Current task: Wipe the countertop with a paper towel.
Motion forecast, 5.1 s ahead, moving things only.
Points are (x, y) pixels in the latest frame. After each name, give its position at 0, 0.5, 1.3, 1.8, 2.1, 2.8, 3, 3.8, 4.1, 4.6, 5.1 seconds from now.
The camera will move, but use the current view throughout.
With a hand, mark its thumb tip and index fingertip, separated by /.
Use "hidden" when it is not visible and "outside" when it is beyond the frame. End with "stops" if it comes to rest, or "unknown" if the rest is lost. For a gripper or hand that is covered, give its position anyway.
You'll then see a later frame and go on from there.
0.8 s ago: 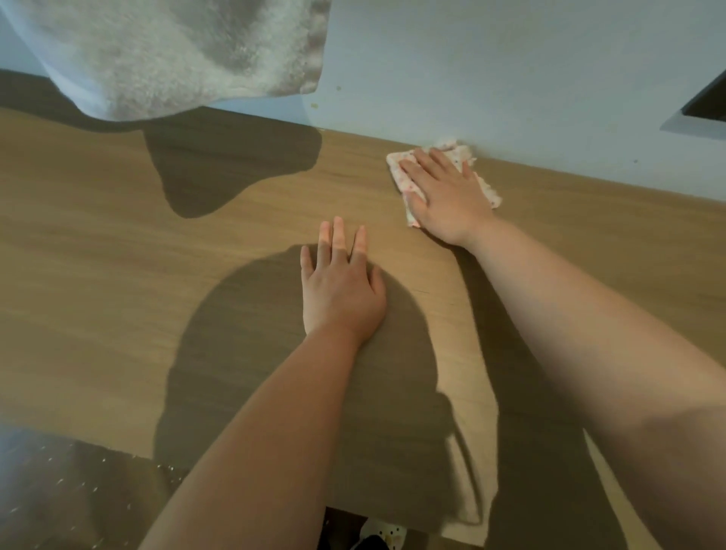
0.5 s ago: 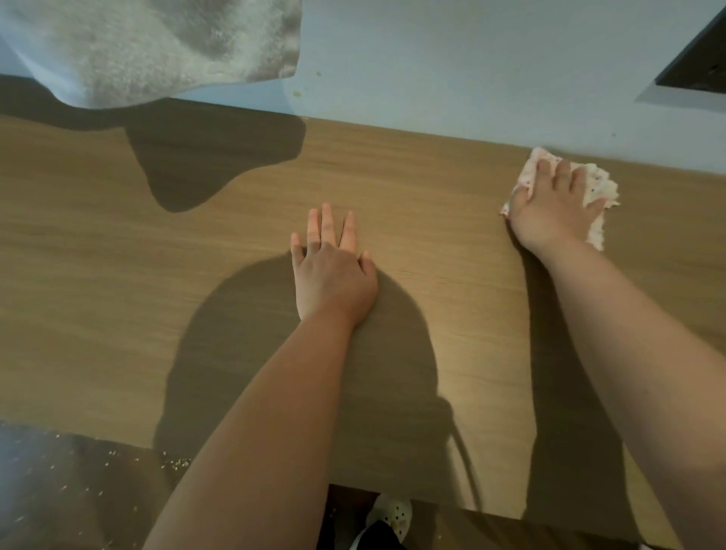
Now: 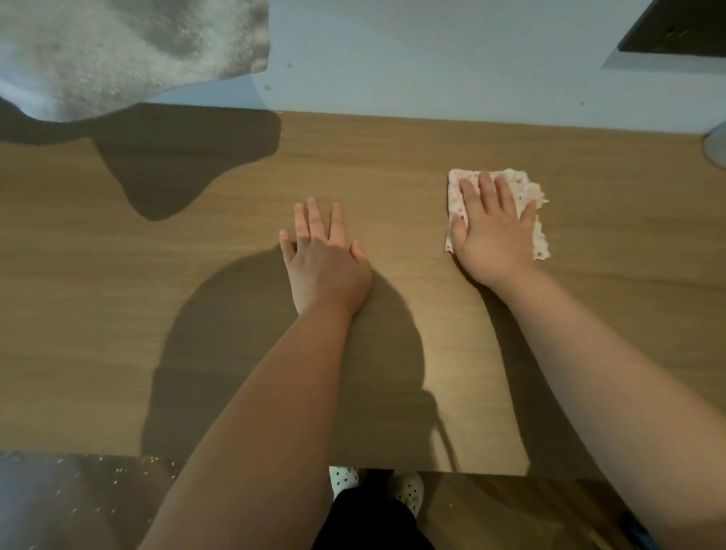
white paper towel with pink dots: (496, 212) (559, 268) (592, 352) (633, 331) (568, 390) (641, 342) (615, 361) (565, 191) (573, 165) (609, 163) (678, 262)
left hand: (350, 238)/(330, 198) (355, 244)/(347, 207) (440, 335)/(425, 287) (452, 339)/(424, 291) (449, 338)/(423, 289) (450, 337)/(424, 290) (450, 332)/(424, 289) (525, 250)/(494, 212) (528, 251)/(496, 212) stops
right hand: (456, 210)/(466, 178) (514, 258)/(535, 226) (557, 368)/(538, 317) (594, 332)/(594, 288) (534, 418)/(507, 364) (597, 338)/(608, 297) (590, 389)/(553, 340) (536, 204)/(521, 170) (544, 170)/(540, 138) (577, 168)/(572, 138) (640, 258)/(645, 221)

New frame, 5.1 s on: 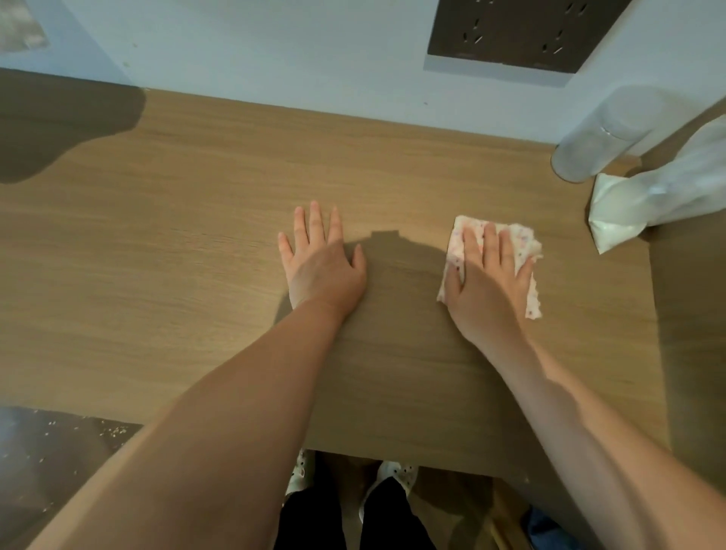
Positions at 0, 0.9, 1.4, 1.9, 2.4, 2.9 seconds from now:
white paper towel with pink dots: (491, 265) (568, 291) (569, 388) (445, 272) (398, 228) (343, 186)
left hand: (356, 242)/(331, 203) (442, 333)/(442, 284) (424, 337)/(435, 294) (293, 306)/(286, 265) (267, 295)/(252, 250) (273, 294)/(250, 248)
right hand: (455, 258)/(473, 224) (530, 286)/(542, 251) (530, 368)/(573, 337) (409, 272)/(426, 237) (359, 234)/(368, 199) (307, 196)/(311, 164)

